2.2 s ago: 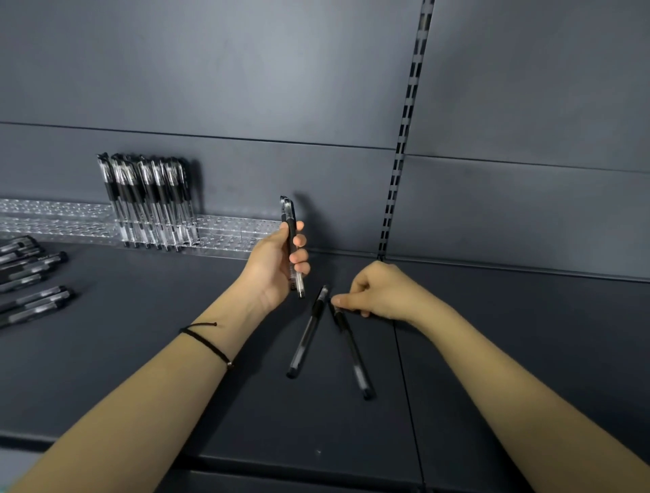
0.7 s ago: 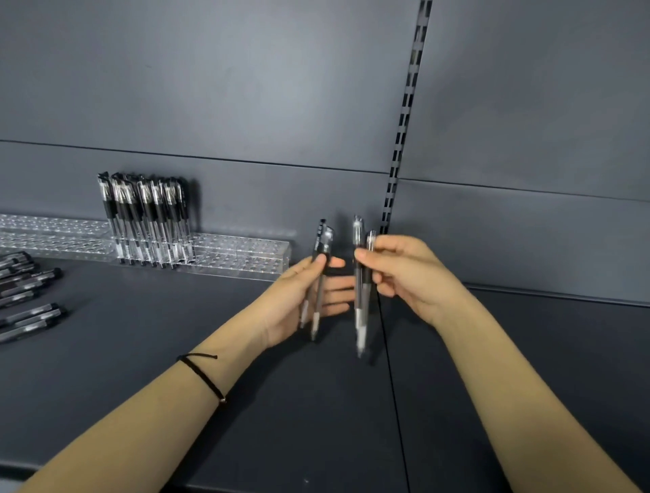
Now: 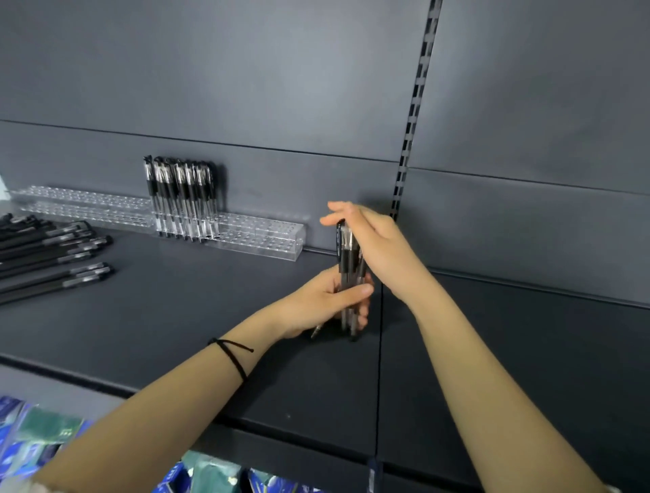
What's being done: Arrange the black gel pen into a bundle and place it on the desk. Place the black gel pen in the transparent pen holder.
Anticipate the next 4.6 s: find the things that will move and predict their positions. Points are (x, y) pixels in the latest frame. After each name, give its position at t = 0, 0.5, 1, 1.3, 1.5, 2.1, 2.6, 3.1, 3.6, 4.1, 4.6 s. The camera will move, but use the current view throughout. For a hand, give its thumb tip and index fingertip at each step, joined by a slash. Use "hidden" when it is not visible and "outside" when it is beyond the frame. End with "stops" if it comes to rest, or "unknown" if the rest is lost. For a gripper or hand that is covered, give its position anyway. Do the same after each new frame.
bunch of clear-barrel gel pens: (348, 280) (288, 259) (160, 227) (148, 222) (151, 223) (157, 223) (155, 225) (142, 221) (144, 224) (146, 225) (140, 222)
clear-barrel black gel pen: (355, 282) (296, 259) (177, 216) (167, 207) (209, 173) (204, 179) (201, 200) stops
clear-barrel black gel pen: (351, 280) (290, 257) (163, 221) (162, 219) (161, 218) (160, 214) (159, 214) (161, 200) (231, 177) (221, 196) (180, 188)
left hand: (370, 291)/(366, 300) (306, 249)/(305, 259) (173, 215)/(180, 226) (156, 211)/(170, 219) (158, 208)/(171, 215) (165, 214)/(172, 219) (163, 216)/(171, 218) (151, 209)/(163, 212) (153, 212)/(166, 214) (154, 214)/(169, 215) (151, 211)/(145, 224)
right hand: (343, 205)/(319, 216) (311, 226)/(310, 233) (186, 202)/(186, 207) (173, 193)/(179, 196) (214, 164)/(220, 165) (212, 176)/(213, 164) (206, 209)/(209, 210) (166, 185)/(171, 192) (230, 167)/(237, 165) (221, 194)/(230, 201) (148, 198)/(162, 212)

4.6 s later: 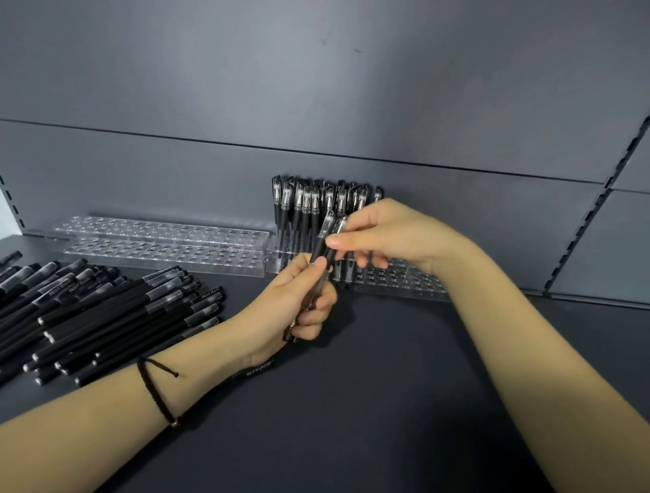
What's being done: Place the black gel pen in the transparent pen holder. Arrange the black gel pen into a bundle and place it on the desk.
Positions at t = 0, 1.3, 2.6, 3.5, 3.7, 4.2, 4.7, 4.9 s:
bunch of clear-barrel gel pens: (311, 274) (315, 272) (376, 222) hidden hidden hidden hidden hidden
clear-barrel black gel pen: (323, 264) (373, 225) (370, 229) hidden hidden hidden hidden hidden
bundle of black gel pens: hidden hidden hidden hidden hidden (146, 316) (121, 284) (114, 265)
left hand: (328, 259)/(317, 277) (322, 263)/(335, 278) (346, 329)/(335, 302) (87, 281)/(93, 274) (42, 267)/(54, 257) (122, 275)/(133, 264) (109, 249)/(124, 268) (101, 239)/(129, 250)
right hand: (325, 241)/(335, 257) (381, 182)/(386, 185) (381, 183)/(383, 177) (163, 292)/(175, 286) (108, 292)/(136, 297) (144, 283)/(176, 286) (133, 227)/(138, 225) (129, 206)/(134, 202)

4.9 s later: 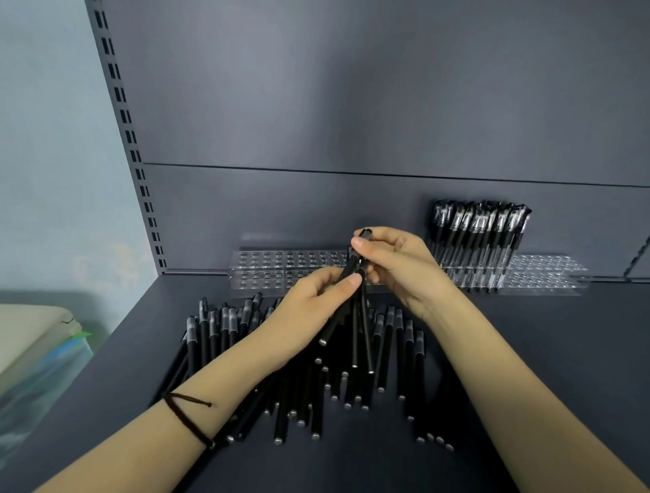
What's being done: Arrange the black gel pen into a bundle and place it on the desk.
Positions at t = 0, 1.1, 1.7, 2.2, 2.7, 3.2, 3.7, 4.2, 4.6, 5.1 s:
bundle of black gel pens: (353, 297) (307, 283) (308, 287) (309, 287) (319, 298) (335, 303) (338, 293) (364, 290) (359, 306) (365, 303)
pair of black gel pens: hidden (412, 373) (397, 354) (402, 349) (382, 303) (345, 314) hidden hidden hidden hidden
small bunch of black gel pens: (444, 401) (444, 401) (444, 401) (444, 401) (444, 401) (444, 401) (483, 407) (479, 371) (466, 354) (413, 285)
left hand: (357, 275)/(365, 282) (321, 254)/(331, 260) (320, 255)/(333, 263) (322, 257)/(335, 266) (346, 274)/(352, 285) (366, 281)/(362, 295) (372, 280)/(360, 280) (391, 274)/(392, 288) (390, 285)/(389, 299) (398, 284)/(420, 295)
right hand: (351, 242)/(351, 237) (373, 303)/(405, 310) (361, 311)/(390, 306) (360, 315)/(370, 308) (377, 238)/(375, 236) (350, 243)/(355, 244) (443, 341)/(471, 345) (416, 338)/(436, 328) (410, 314)/(430, 314) (394, 235)/(401, 247)

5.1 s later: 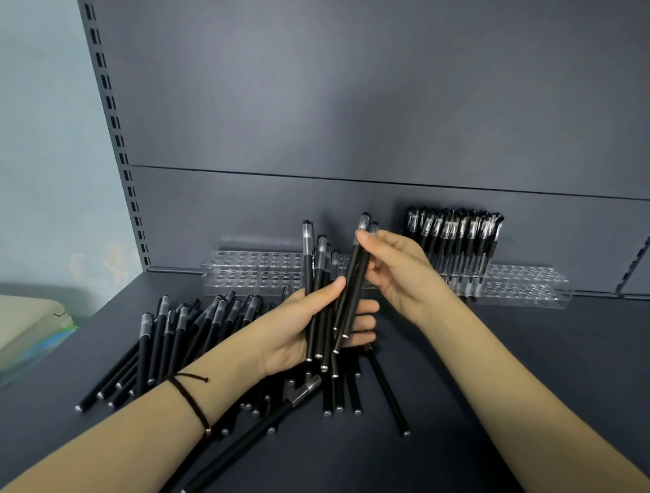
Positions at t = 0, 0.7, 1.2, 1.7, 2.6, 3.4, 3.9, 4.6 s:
bundle of black gel pens: (319, 300) (292, 278) (287, 282) (289, 286) (329, 298) (397, 273) (405, 297) (398, 300)
pair of black gel pens: (384, 384) (384, 384) (369, 355) (372, 344) (354, 281) hidden hidden hidden
left hand: (350, 282)/(375, 295) (321, 254)/(314, 284) (323, 262)/(313, 286) (326, 267)/(314, 287) (361, 292)/(368, 304) (429, 301)/(422, 296) (438, 318)/(429, 317) (431, 308)/(427, 303)
right hand: (354, 236)/(359, 247) (344, 328)/(367, 327) (342, 323)/(353, 308) (347, 330)/(363, 322) (346, 271)/(354, 279) (406, 185)/(401, 152) (417, 200)/(383, 216) (397, 222)/(370, 232)

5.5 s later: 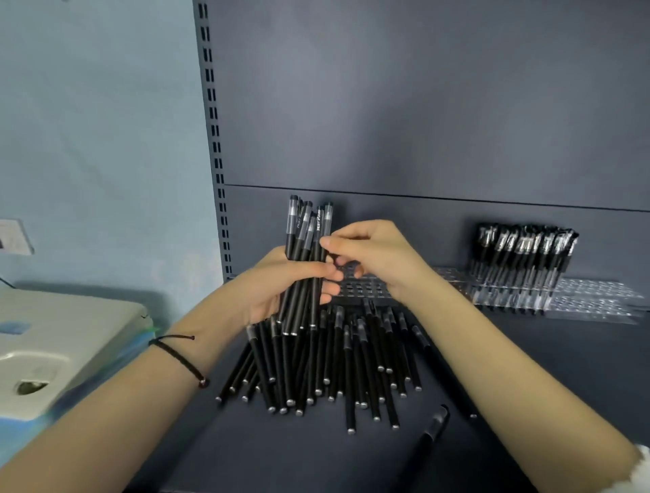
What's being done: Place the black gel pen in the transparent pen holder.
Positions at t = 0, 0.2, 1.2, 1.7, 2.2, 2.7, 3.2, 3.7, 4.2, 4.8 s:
bundle of black gel pens: (303, 264) (296, 263) (253, 277) (255, 271) (261, 268) (250, 271) (252, 271) (267, 270) (246, 273) (257, 275)
black gel pen: (321, 264) (319, 249) (300, 240) (296, 251) stops
black gel pen: hidden hidden hidden (271, 267) (303, 227) (315, 222) (303, 245) stops
black gel pen: hidden hidden hidden hidden hidden hidden (266, 272) (286, 272) (316, 228) (298, 256)
left hand: (339, 271)/(343, 266) (329, 264)/(336, 260) (280, 266)/(285, 275) (278, 250)/(286, 263) (284, 250)/(294, 257) (272, 254)/(276, 257) (276, 254)/(280, 258) (296, 259)/(302, 255) (266, 252)/(271, 258) (278, 252)/(282, 256)
right hand: (320, 240)/(321, 242) (321, 235)/(320, 241) (301, 233)/(301, 225) (294, 222)/(302, 217) (316, 193)/(315, 193) (326, 196)/(327, 193) (309, 212)/(299, 209) (289, 233)/(290, 228) (326, 195)/(333, 184) (299, 235)/(296, 215)

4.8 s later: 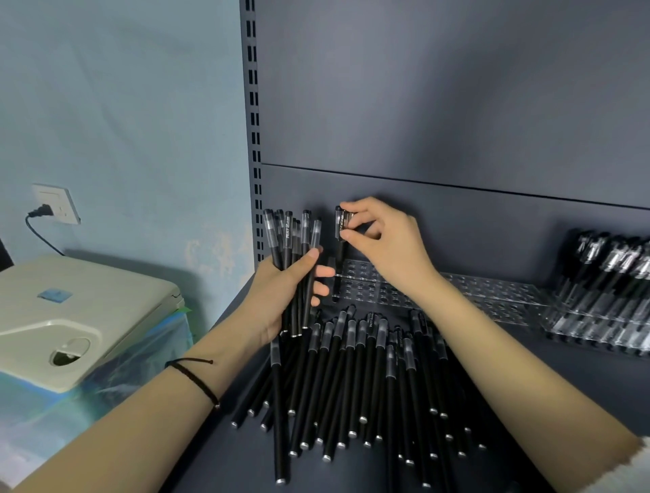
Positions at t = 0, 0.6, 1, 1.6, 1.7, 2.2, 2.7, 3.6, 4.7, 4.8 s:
black gel pen: (311, 274) (321, 269) (369, 215) (359, 234) (356, 242) stops
black gel pen: hidden hidden (316, 263) (316, 266) (317, 267) (325, 260) (376, 214) hidden (355, 248) (355, 248)
black gel pen: hidden hidden hidden hidden hidden hidden (310, 281) (316, 280) (369, 222) (366, 226)
left hand: (317, 248)/(322, 252) (329, 248)/(335, 253) (325, 249)/(333, 251) (326, 252)/(330, 258) (326, 252)/(330, 259) (334, 254)/(339, 258) (324, 245)/(330, 252) (331, 247)/(339, 255) (309, 240)/(309, 254) (306, 240)/(307, 251)
right hand: (343, 229)/(341, 205) (334, 223)/(335, 222) (396, 184)/(398, 165) (372, 212)/(365, 188) (363, 219)/(360, 188) (327, 227)/(329, 231) (390, 186)/(401, 163) (329, 223)/(328, 214) (380, 186)/(389, 174) (374, 192)/(383, 181)

